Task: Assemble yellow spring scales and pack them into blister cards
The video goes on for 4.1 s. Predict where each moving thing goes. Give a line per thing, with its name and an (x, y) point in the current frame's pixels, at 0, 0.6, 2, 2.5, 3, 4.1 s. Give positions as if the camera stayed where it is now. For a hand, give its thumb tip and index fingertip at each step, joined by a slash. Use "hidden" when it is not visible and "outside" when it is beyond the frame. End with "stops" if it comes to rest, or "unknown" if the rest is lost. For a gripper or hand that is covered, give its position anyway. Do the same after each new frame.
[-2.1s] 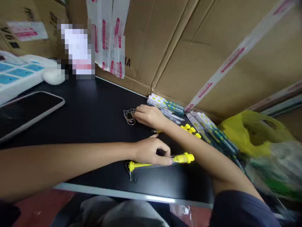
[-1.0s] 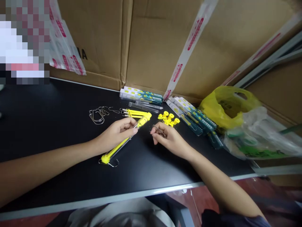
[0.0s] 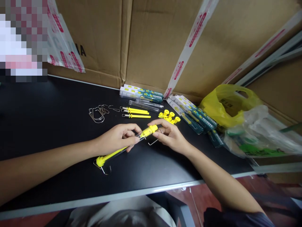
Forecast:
metal wire loop handle: (155, 138) (154, 132) (151, 143) (151, 144) (152, 144) (156, 134)
left hand: (141, 139)/(140, 140) (141, 130)/(143, 126) (144, 141)/(146, 136) (144, 141)/(146, 136) (144, 141)/(145, 137) (144, 135)/(143, 136)
right hand: (153, 134)/(149, 127) (158, 127)/(157, 125) (153, 135)/(149, 128) (152, 137)/(149, 128) (152, 138)/(148, 129) (159, 128)/(163, 128)

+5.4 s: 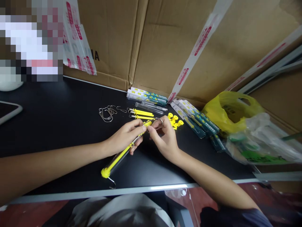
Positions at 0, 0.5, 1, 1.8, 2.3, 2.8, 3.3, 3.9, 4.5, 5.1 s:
yellow spring scale: (127, 148) (126, 148) (125, 148) (126, 146) (125, 147) (134, 146) (135, 147) (136, 147) (139, 149) (155, 126)
metal wire loop handle: (157, 124) (155, 120) (155, 120) (156, 120) (156, 122) (161, 118) (155, 135) hidden hidden hidden
left hand: (148, 126)/(143, 132) (146, 125)/(144, 134) (146, 127)/(144, 139) (144, 126)/(147, 140) (144, 126)/(147, 141) (146, 129)/(152, 134) (149, 135)/(146, 134) (150, 135)/(145, 135) (144, 145)/(147, 154) (144, 141)/(153, 147)
right hand: (148, 127)/(153, 128) (147, 129)/(155, 128) (150, 130)/(156, 129) (152, 128)/(157, 127) (151, 129)/(157, 128) (155, 126)/(162, 123) (154, 136)/(156, 127) (152, 132)/(147, 129) (157, 128)/(147, 123) (170, 110)/(162, 108)

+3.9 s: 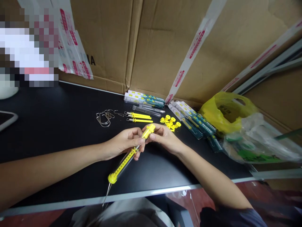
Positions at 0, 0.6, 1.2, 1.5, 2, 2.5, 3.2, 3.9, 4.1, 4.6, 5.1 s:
yellow spring scale: (133, 152) (137, 154) (152, 130) (156, 126) (163, 121) (164, 126) (161, 122) (166, 120) (172, 116) (164, 124) (160, 125)
left hand: (147, 139)/(142, 139) (141, 150)/(144, 158) (141, 146)/(150, 151) (147, 141)/(152, 142) (148, 141)/(150, 143) (148, 143)/(143, 149) (145, 135)/(140, 143) (149, 140)/(149, 134) (150, 142)/(150, 132) (152, 147)/(147, 127) (151, 145)/(145, 125)
right hand: (149, 136)/(144, 133) (154, 132)/(144, 127) (167, 114)/(158, 111) (168, 112)/(162, 108) (174, 109)/(173, 105) (176, 116)/(175, 111) (167, 118)/(160, 117) (172, 116)/(166, 112) (180, 109)/(174, 106) (170, 118)/(165, 114) (164, 122)/(160, 119)

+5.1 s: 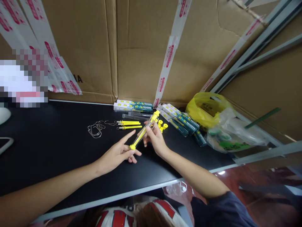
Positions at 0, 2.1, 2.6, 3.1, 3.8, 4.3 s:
yellow spring scale: (145, 130) (139, 140) (138, 141) (136, 137) (137, 134) (125, 122)
metal wire loop handle: hidden (155, 138) (154, 138) (149, 134) (147, 132) hidden
white and teal packaging box: hidden hidden hidden hidden (176, 121) (160, 117)
left hand: (137, 149)/(133, 131) (134, 146)/(137, 140) (134, 145)/(136, 140) (130, 142)/(133, 139) (129, 140)/(132, 136) (119, 125)/(123, 119)

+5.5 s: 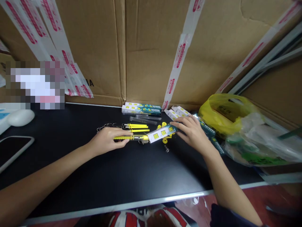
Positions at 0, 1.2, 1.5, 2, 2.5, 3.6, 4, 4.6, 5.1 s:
yellow spring scale: (131, 137) (128, 143) (128, 137) (131, 128) (131, 133) hidden hidden hidden hidden
white and teal packaging box: (166, 132) (153, 138) (153, 135) (156, 131) (153, 134) stops
left hand: (127, 140)/(133, 135) (131, 144)/(134, 141) (126, 133)/(126, 128) (127, 127)/(125, 125) (130, 134)/(127, 134) (127, 135)/(132, 135) (129, 138)/(131, 138) (127, 135)/(130, 135) (129, 139)/(130, 141)
right hand: (177, 130)/(170, 124) (164, 142)/(159, 132) (163, 140)/(160, 131) (165, 137)/(162, 128) (162, 139)/(160, 130) (162, 141)/(159, 130) (162, 141)/(159, 131) (163, 140)/(160, 130) (162, 142)/(160, 131)

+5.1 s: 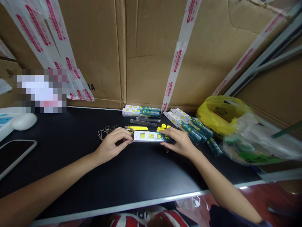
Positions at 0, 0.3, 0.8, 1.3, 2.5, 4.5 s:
white and teal packaging box: (153, 136) (152, 137) (150, 140) (150, 139) (149, 139) (143, 156)
left hand: (130, 141)/(131, 142) (130, 140)/(131, 144) (129, 141)/(131, 129) (129, 139)/(126, 139) (129, 140)/(128, 140) (125, 176)/(141, 145)
right hand: (162, 143)/(159, 132) (161, 144)/(159, 133) (159, 146)/(157, 135) (159, 145)/(157, 134) (159, 145)/(156, 135) (156, 157)/(150, 146)

